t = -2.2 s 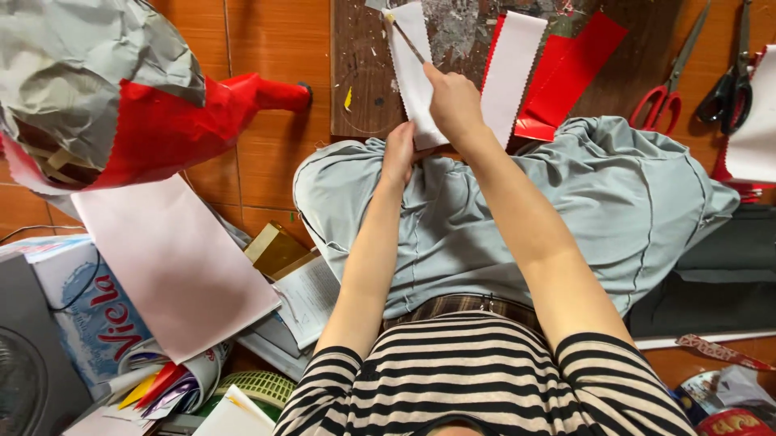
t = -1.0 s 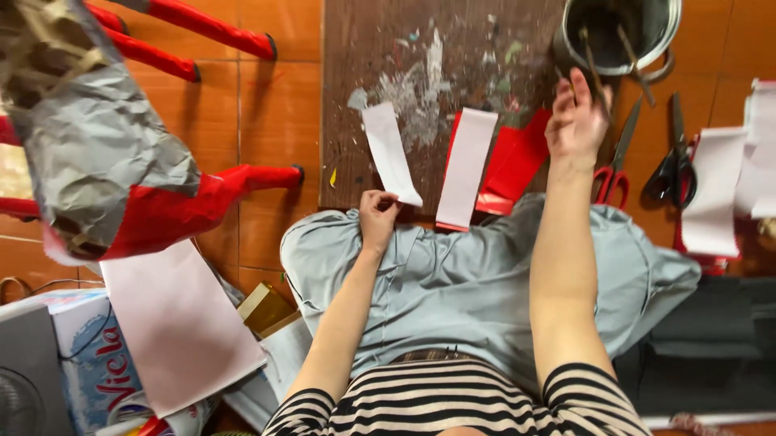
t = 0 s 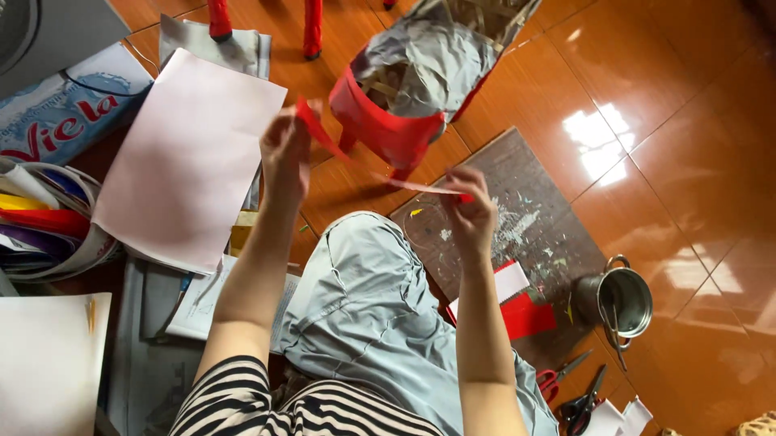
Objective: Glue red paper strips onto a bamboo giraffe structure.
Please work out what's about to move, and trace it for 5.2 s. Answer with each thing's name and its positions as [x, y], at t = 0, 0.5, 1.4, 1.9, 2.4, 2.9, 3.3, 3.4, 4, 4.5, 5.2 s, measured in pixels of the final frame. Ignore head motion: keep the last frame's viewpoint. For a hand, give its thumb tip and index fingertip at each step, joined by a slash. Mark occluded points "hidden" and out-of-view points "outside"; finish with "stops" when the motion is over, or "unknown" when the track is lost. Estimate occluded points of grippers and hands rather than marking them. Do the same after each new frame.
thin wooden glue brush: [610, 327] [610, 327] [610, 327] [610, 327] [610, 327] [610, 327] [610, 327] [610, 327] [610, 327] [613, 316] [532, 263]
red paper strip with white back: [376, 173] [379, 106] [380, 108] [380, 118] [373, 123] [372, 106] [389, 105] stops
red paper strip with white back: [500, 286] [500, 286] [500, 286] [500, 286] [500, 286] [500, 286] [500, 286] [500, 286] [484, 286] [472, 257] [453, 241]
left hand: [298, 121]/[304, 116] [296, 58]/[305, 72] [322, 61]/[329, 75] [326, 64]/[330, 76] [322, 70]/[330, 63] [314, 81]/[330, 64] [298, 83]/[308, 68] [300, 99]/[304, 87] [452, 302]/[448, 284] [443, 274]/[442, 269] [438, 271]/[443, 260]
right hand: [440, 194]/[442, 185] [442, 123]/[452, 97] [430, 129]/[424, 130] [427, 133]/[449, 113] [435, 133]/[453, 115] [403, 132]/[440, 103] [412, 158]/[453, 129] [435, 203]/[474, 186] [530, 304]/[537, 300] [604, 344]/[606, 340] [539, 305]/[525, 298]

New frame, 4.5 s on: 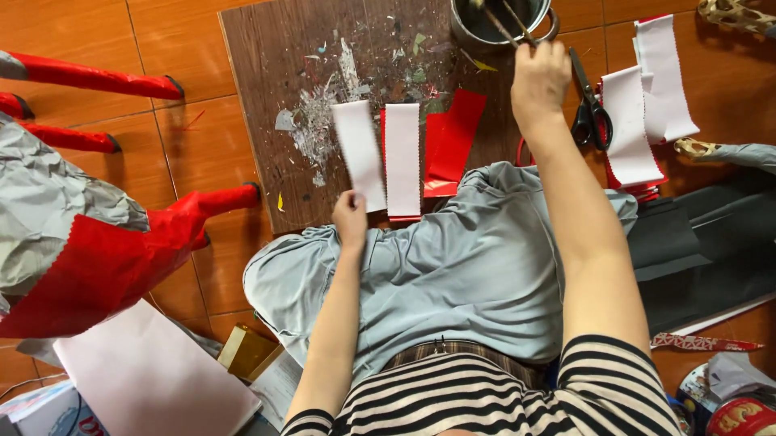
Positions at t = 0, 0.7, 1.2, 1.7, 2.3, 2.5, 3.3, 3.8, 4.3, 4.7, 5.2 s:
thin wooden glue brush: [501, 25] [384, 104] [311, 152] [371, 229] [319, 153] [329, 148] [505, 46] stops
red paper strip with white back: [359, 155] [335, 161] [326, 166] [333, 166] [328, 171] [322, 170] [306, 194] [160, 317] outside [13, 258] [38, 240]
left hand: [362, 195]/[359, 192] [362, 192]/[357, 178] [355, 195]/[362, 187] [349, 191]/[357, 185] [349, 203]/[355, 200] [346, 214]/[337, 198] [329, 222]/[325, 212] [101, 365]/[96, 364] outside outside outside/[21, 272]
right hand: [525, 60]/[523, 53] [435, 120]/[423, 130] [352, 172]/[339, 164] [411, 245]/[400, 235] [355, 177]/[341, 164] [363, 172]/[348, 159] [399, 152]/[389, 141] [257, 230]/[252, 225] [35, 240]/[67, 240] [77, 201]/[100, 204] [83, 197]/[109, 200]

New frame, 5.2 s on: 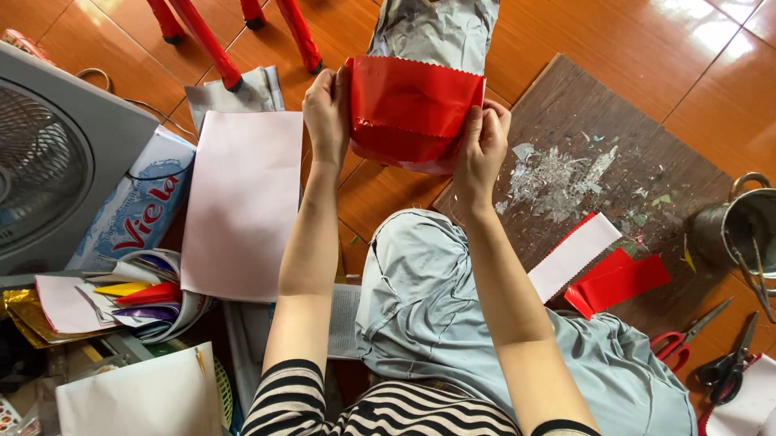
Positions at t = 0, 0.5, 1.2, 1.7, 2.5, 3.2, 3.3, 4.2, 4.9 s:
thin wooden glue brush: [752, 281] [752, 281] [752, 281] [752, 281] [752, 281] hidden hidden [671, 273] [542, 238]
red paper strip with white back: [413, 98] [409, 91] [431, 106] [413, 104] [409, 123] [462, 142] stops
red paper strip with white back: [574, 257] [574, 257] [574, 257] [574, 257] [574, 257] [574, 257] [560, 253] [521, 235] [517, 233]
left hand: [342, 64]/[341, 92] [312, 71]/[320, 98] [355, 83]/[370, 78] [336, 96]/[351, 68] [336, 107]/[355, 88] [516, 272]/[509, 257] [518, 276]/[509, 258] [488, 258]/[491, 247] [496, 257]/[503, 256]
right hand: [475, 107]/[466, 120] [481, 115]/[467, 125] [479, 117]/[496, 85] [449, 126]/[471, 82] [446, 149]/[477, 105] [567, 263]/[568, 258] [603, 260]/[603, 261] [662, 278]/[646, 274] [548, 276]/[546, 256]

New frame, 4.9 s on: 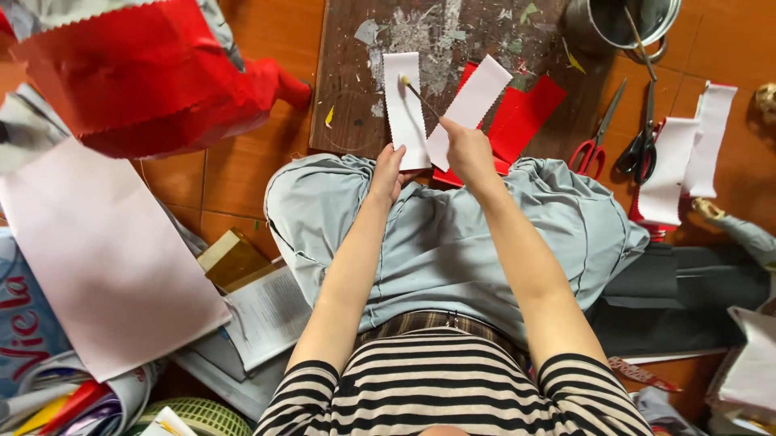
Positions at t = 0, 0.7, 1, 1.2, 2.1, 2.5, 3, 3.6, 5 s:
thin wooden glue brush: [424, 103] [429, 185] [449, 188] [444, 126] [455, 81] [609, 45] stops
red paper strip with white back: [406, 110] [402, 114] [404, 113] [403, 107] [405, 108] [399, 114] [380, 119] outside outside
left hand: [403, 146]/[409, 141] [398, 143]/[410, 143] [397, 144]/[405, 144] [396, 145]/[407, 144] [395, 166]/[398, 154] [391, 163]/[391, 154] [346, 158]/[336, 155] outside outside
right hand: [452, 138]/[440, 118] [464, 215]/[453, 201] [479, 222]/[468, 204] [471, 171]/[462, 145] [451, 86]/[451, 71] [589, 88]/[574, 73] [410, 92]/[400, 80] outside [114, 14]/outside

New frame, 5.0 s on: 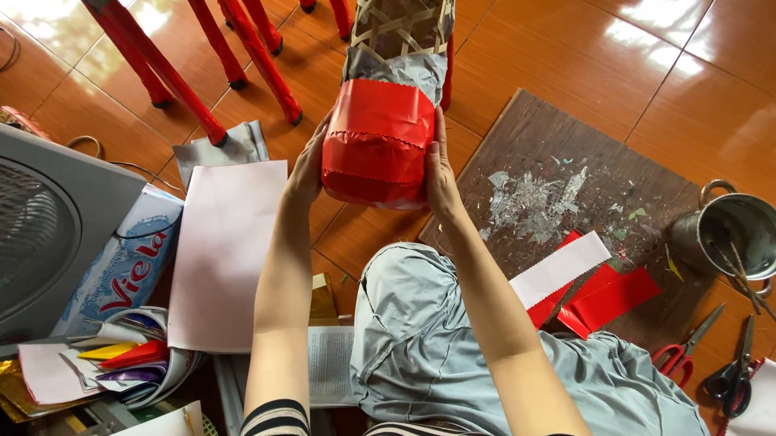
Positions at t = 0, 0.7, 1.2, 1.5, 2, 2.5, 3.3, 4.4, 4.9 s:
thin wooden glue brush: [743, 282] [743, 282] [743, 282] [743, 282] [736, 239] [696, 254] [519, 225] [527, 235] [632, 252]
red paper strip with white back: [382, 111] [367, 102] stops
red paper strip with white back: [559, 270] [559, 270] [551, 235] [537, 251] [525, 238] [482, 236] [503, 244] [489, 240] [487, 236]
left hand: [325, 128]/[340, 110] [308, 141]/[311, 128] [506, 254]/[508, 240] [528, 273]/[521, 254] [518, 258]/[513, 250] [501, 274]/[509, 260] [500, 270]/[507, 272] [488, 267]/[497, 270] [488, 276]/[491, 259]
right hand: [434, 141]/[441, 107] [443, 176]/[467, 142] [514, 269]/[523, 248] [644, 269]/[647, 257] [738, 276]/[755, 266] [696, 283]/[668, 282] [540, 260]/[534, 244] [547, 277]/[542, 253] [619, 266]/[621, 248]

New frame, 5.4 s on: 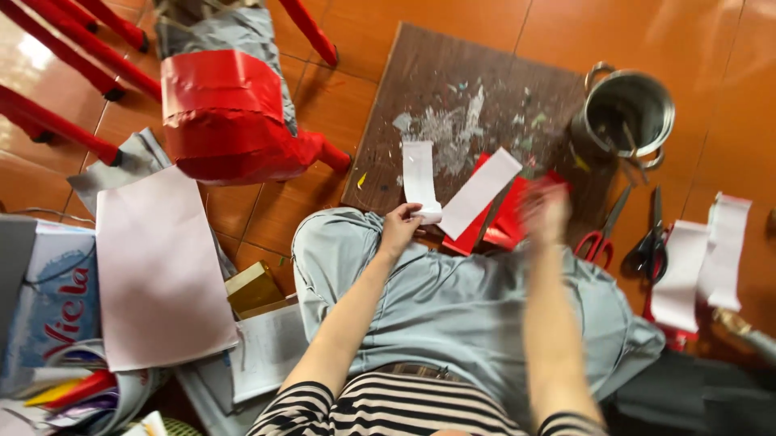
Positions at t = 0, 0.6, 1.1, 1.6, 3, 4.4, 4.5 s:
thin wooden glue brush: [618, 151] [618, 151] [618, 151] [618, 151] [618, 151] [618, 151] [580, 109]
red paper strip with white back: [420, 182] [438, 197] [377, 197] [167, 3] [193, 30] [186, 12] [186, 12]
red paper strip with white back: [479, 193] [479, 193] [479, 193] [479, 193] [479, 193] [453, 163] [449, 162]
left hand: [420, 217]/[422, 205] [417, 210]/[433, 188] [361, 176]/[360, 166] outside [123, 36]/[157, 21] [434, 181]/[424, 171] [431, 182]/[422, 174]
right hand: [555, 185]/[534, 188] [448, 207]/[456, 188] [394, 186]/[394, 155] outside [244, 40]/[251, 3] [545, 121]/[543, 114] [576, 111]/[581, 104]

